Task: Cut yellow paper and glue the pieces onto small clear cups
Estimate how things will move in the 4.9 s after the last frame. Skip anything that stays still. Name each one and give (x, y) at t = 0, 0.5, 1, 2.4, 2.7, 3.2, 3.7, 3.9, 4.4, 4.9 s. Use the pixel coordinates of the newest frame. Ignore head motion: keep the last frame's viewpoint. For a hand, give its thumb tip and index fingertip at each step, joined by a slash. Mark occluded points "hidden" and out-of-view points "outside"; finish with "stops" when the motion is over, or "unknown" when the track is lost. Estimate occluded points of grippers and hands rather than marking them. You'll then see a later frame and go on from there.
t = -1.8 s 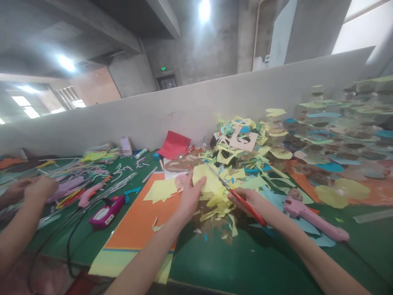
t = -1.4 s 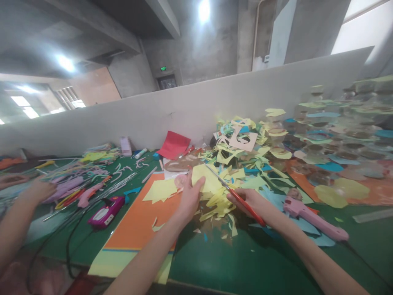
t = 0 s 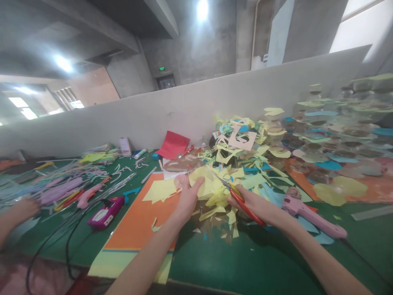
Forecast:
small yellow paper piece: (203, 179) (202, 179) (200, 178) (196, 175) (196, 175) (198, 176) (198, 176) (200, 177) stops

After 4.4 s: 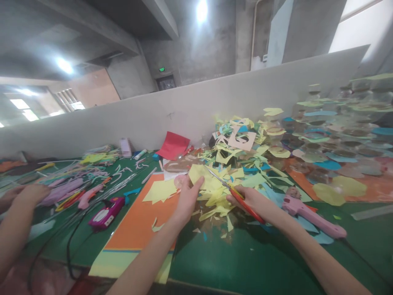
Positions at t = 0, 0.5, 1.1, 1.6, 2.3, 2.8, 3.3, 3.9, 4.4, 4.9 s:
scissors with red and yellow handles: (232, 190) (233, 191) (233, 191) (233, 191) (236, 184) (237, 182) (235, 185) stops
small yellow paper piece: (199, 175) (202, 176) (202, 177) (203, 179) (204, 182) (203, 186) (208, 189) hidden hidden hidden
left hand: (204, 177)/(203, 173) (207, 178)/(206, 173) (206, 179)/(203, 172) (205, 178)/(203, 171) (206, 180)/(204, 175) (204, 183)/(196, 170) (214, 189)/(214, 173) (208, 189)/(218, 185) (206, 190)/(214, 189) (204, 187)/(211, 184)
right hand: (224, 199)/(238, 203) (223, 197)/(238, 203) (224, 199)/(239, 204) (224, 198)/(239, 203) (227, 189)/(242, 197) (229, 188)/(241, 185) (234, 192)/(240, 186) (234, 195)/(236, 187) (232, 199)/(235, 190) (231, 196)/(234, 189)

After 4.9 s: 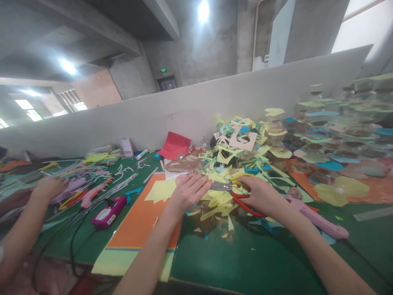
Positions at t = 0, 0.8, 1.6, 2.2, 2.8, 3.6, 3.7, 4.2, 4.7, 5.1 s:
scissors with red and yellow handles: (236, 188) (247, 175) (241, 178) (237, 184) (235, 183) (239, 186) stops
small clear cup: hidden (194, 169) (202, 193) (200, 197) (201, 195) (206, 202) (206, 202) (208, 204) stops
left hand: (206, 186)/(213, 184) (194, 168)/(196, 166) (205, 199)/(209, 191) (205, 197)/(201, 195) (203, 191)/(204, 192) (208, 197)/(211, 194) (209, 196)/(212, 193) (209, 193)/(210, 197) (209, 194)/(210, 195) (209, 199)/(211, 201)
right hand: (232, 195)/(235, 188) (252, 182)/(257, 178) (239, 183)/(247, 186) (237, 186)/(237, 187) (235, 183)/(236, 188) (216, 200)/(211, 197) (216, 200)/(212, 198) (216, 194)/(212, 198) (217, 195)/(211, 194) (219, 197)/(214, 196)

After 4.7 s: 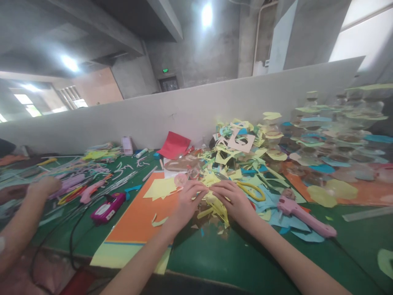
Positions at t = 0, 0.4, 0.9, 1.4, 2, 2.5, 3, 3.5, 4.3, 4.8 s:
small yellow paper piece: (209, 195) (208, 196) (213, 191) (213, 191) (213, 191) (217, 197) (216, 200) (222, 205) stops
pink hot glue gun: (296, 211) (296, 211) (296, 211) (296, 211) (296, 211) hidden hidden hidden (266, 209) (266, 209)
small clear cup: (208, 202) (207, 203) (213, 197) (213, 197) (213, 197) (217, 202) (216, 205) (221, 210) stops
left hand: (207, 192)/(208, 193) (207, 197)/(209, 200) (163, 187)/(159, 181) (166, 190)/(162, 188) (167, 186)/(170, 180) (220, 203)/(216, 193) (221, 208)/(218, 197) (225, 216)/(224, 202) stops
right hand: (215, 194)/(209, 193) (217, 196)/(212, 195) (218, 181)/(214, 185) (220, 179)/(218, 182) (225, 188)/(227, 197) unknown

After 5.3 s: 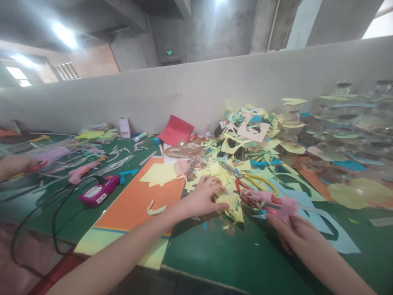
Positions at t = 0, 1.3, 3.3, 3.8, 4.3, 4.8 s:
pink hot glue gun: (277, 204) (272, 203) hidden hidden hidden (322, 210)
small clear cup: (196, 163) (196, 163) (196, 160) (195, 155) (229, 173) (229, 181)
left hand: (230, 210)/(227, 195) (231, 210)/(228, 195) (202, 164)/(199, 160) (202, 160)/(201, 155) (232, 180)/(228, 172) (234, 186)/(230, 177)

